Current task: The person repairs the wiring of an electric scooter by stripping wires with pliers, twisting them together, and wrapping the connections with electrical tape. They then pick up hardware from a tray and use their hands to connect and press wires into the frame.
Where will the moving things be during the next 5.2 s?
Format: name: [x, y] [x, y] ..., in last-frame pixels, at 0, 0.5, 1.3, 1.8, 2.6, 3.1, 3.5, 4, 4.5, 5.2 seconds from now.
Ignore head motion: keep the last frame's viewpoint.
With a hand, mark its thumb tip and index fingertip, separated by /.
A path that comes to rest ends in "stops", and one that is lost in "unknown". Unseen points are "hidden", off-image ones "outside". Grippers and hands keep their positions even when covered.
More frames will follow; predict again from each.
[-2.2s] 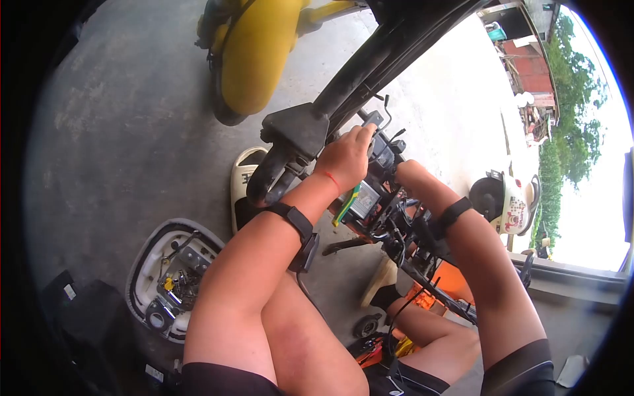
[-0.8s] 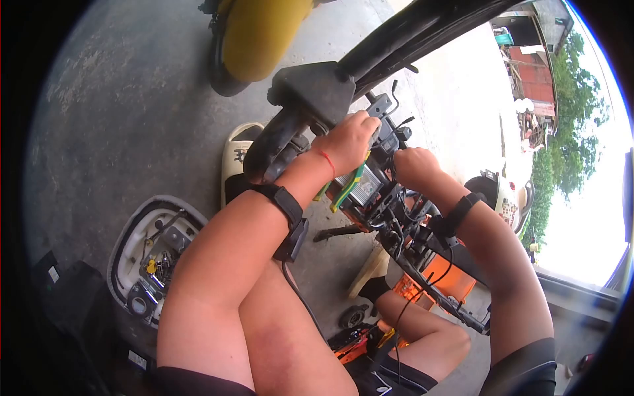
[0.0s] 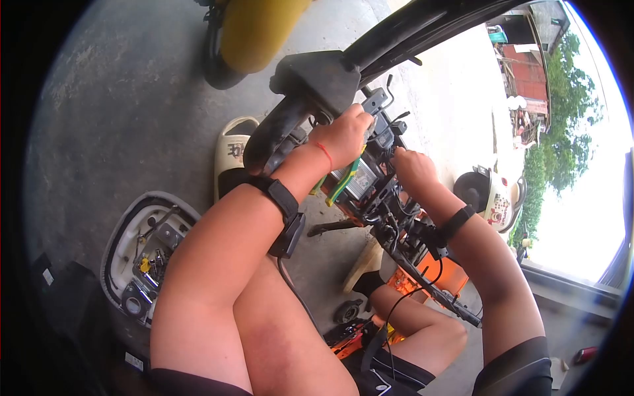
small metal screw: hidden [407, 178] [403, 174] [429, 164] hidden hidden hidden hidden hidden hidden
left hand: [358, 132]/[367, 122] [375, 144]/[381, 140] [390, 155]/[395, 155] [391, 160]/[396, 157] [384, 163]/[394, 161] [381, 162]/[391, 159] [379, 162]/[390, 160] [378, 163]/[379, 164] [377, 159]/[384, 160] [378, 160]/[378, 160]
right hand: [392, 161]/[402, 162] [409, 180]/[406, 179] [407, 181]/[400, 183] [430, 172]/[425, 168] [412, 167]/[413, 166] [409, 169]/[410, 169] [408, 167]/[410, 166] [395, 164]/[396, 168] [396, 163]/[398, 164] [387, 163]/[391, 162]

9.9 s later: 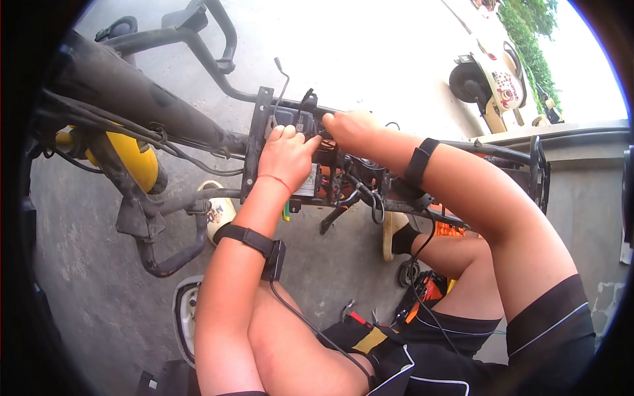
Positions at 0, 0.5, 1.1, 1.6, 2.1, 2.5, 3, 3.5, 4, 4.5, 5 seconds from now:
small metal screw: hidden hidden hidden hidden hidden [358, 104] [446, 240] hidden hidden hidden hidden
left hand: [302, 147]/[317, 138] [301, 149]/[317, 140] [300, 150]/[313, 142] [302, 149]/[315, 140] [300, 149]/[319, 138] [303, 152]/[321, 140] [304, 148]/[325, 128] [319, 147]/[335, 116] [567, 311]/[572, 309] [549, 321]/[554, 313] [496, 278]/[507, 243]
right hand: [337, 133]/[342, 133] [333, 138]/[334, 133] [327, 135]/[329, 132] [331, 137]/[337, 137] [333, 135]/[339, 138] [368, 107]/[368, 122] [456, 253]/[460, 248] [451, 256]/[449, 247] [417, 255]/[407, 246] [378, 247]/[368, 232] [459, 234]/[451, 223]

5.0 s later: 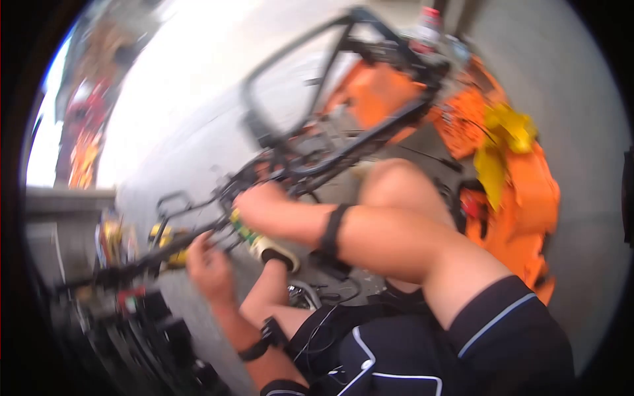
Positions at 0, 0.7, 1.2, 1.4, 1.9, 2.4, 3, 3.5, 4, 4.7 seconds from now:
small metal screw: hidden hidden [205, 243] [202, 189] hidden hidden [182, 291] outside hidden hidden
left hand: [213, 252]/[207, 234] [279, 237]/[283, 230] [257, 221]/[253, 213] [227, 227]/[222, 223] [196, 265]/[187, 259] [186, 273]/[184, 268] [192, 296]/[203, 290] outside [314, 355]/[318, 354] [312, 330]/[315, 331]
right hand: [254, 216]/[251, 211] [225, 231]/[228, 223] [205, 244]/[211, 236] [207, 195]/[214, 189] [213, 245]/[217, 244] [212, 257]/[216, 253] [203, 275]/[199, 269] [207, 292]/[229, 288] [215, 276]/[228, 271] [235, 296]/[236, 281]

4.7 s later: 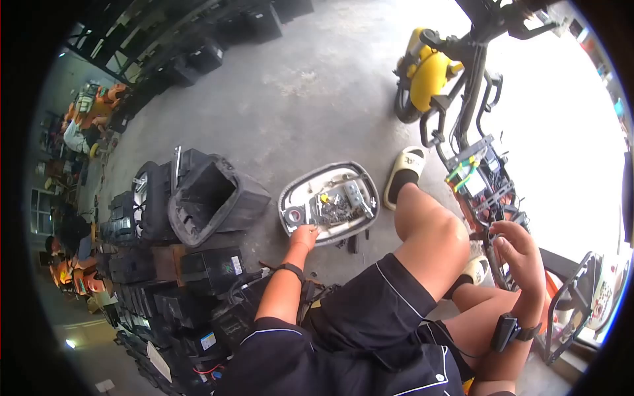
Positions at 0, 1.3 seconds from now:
left hand: [320, 231]/[315, 231] [336, 225]/[328, 226]
right hand: [496, 239]/[495, 228] [487, 251]/[490, 233]

